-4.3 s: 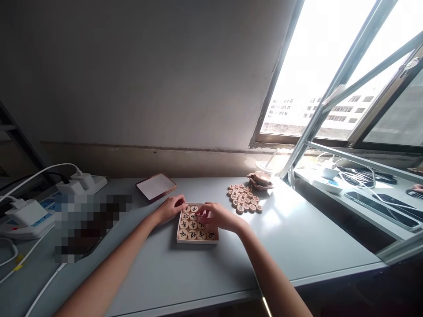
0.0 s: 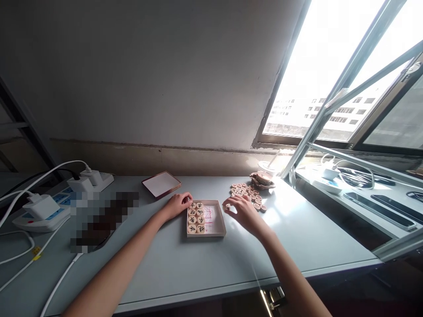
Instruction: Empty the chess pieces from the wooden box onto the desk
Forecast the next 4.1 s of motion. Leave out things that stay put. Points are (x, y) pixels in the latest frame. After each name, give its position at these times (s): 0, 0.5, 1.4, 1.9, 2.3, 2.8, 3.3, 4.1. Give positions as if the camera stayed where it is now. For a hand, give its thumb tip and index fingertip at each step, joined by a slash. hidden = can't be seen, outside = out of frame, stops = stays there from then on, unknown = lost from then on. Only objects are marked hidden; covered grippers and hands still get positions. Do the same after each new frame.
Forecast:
round wooden chess piece: (200, 205) (200, 205) (228, 193) hidden hidden hidden hidden hidden
round wooden chess piece: (200, 212) (200, 212) (200, 212) (201, 211) (228, 193) hidden hidden hidden
round wooden chess piece: (200, 220) (200, 220) (200, 220) (200, 220) (200, 220) (202, 220) (206, 220) (222, 196)
right hand: (224, 208)/(223, 209) (219, 206)/(213, 202) (231, 193)/(230, 190) (206, 216)/(199, 209) (224, 196)/(225, 193) (204, 219)/(197, 215) (206, 226)/(202, 222) (220, 197)/(218, 198)

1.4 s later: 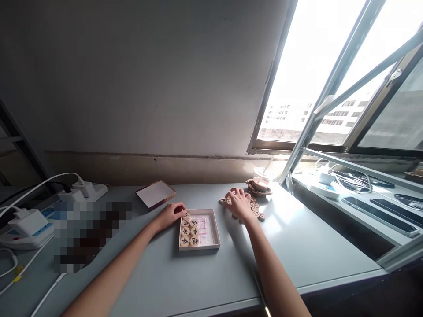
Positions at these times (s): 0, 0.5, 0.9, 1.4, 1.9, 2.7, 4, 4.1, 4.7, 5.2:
round wooden chess piece: (194, 223) (194, 222) (223, 201) hidden hidden hidden hidden hidden hidden hidden
round wooden chess piece: (194, 232) (194, 232) (194, 232) (194, 231) (198, 231) (216, 205) hidden hidden hidden hidden
round wooden chess piece: (194, 241) (194, 241) (194, 241) (194, 241) (194, 241) (194, 241) (210, 217) (223, 214) hidden hidden
round wooden chess piece: (186, 217) (186, 217) (186, 217) (186, 217) (186, 217) (186, 217) (186, 217) (186, 217) (183, 217) (217, 202)
right hand: (226, 201)/(225, 198) (199, 227)/(193, 219) (218, 204)/(219, 201) (197, 230)/(190, 226) (199, 238)/(195, 233) (214, 206)/(212, 207) (209, 224)/(205, 218) (221, 217)/(218, 214) (186, 221)/(181, 215) (214, 201)/(214, 199)

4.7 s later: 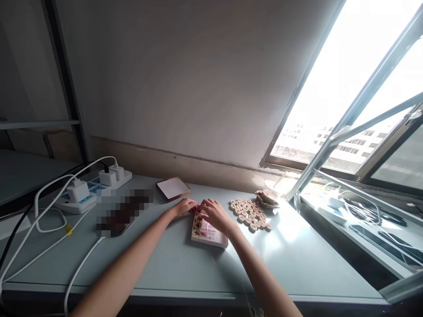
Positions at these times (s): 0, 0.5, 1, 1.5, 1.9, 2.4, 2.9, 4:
round wooden chess piece: (200, 211) (229, 204) hidden hidden hidden hidden hidden hidden
round wooden chess piece: (198, 219) (198, 219) (201, 218) (230, 206) hidden hidden hidden hidden
round wooden chess piece: (197, 226) (197, 226) (197, 226) (197, 226) (198, 224) (234, 209) hidden hidden
right hand: (202, 216)/(198, 210) (227, 203)/(227, 202) (202, 220)/(199, 217) (227, 209)/(224, 205) (202, 228)/(197, 223) (232, 213)/(229, 210) (199, 234)/(195, 228) (205, 229)/(201, 223)

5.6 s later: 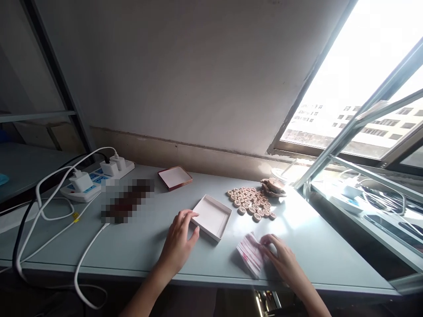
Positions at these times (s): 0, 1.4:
folded plastic chessboard sheet: (252, 254) (212, 220)
left hand: (195, 227)/(201, 216) (208, 201)/(212, 198)
right hand: (260, 244)/(260, 247) (272, 178)/(291, 177)

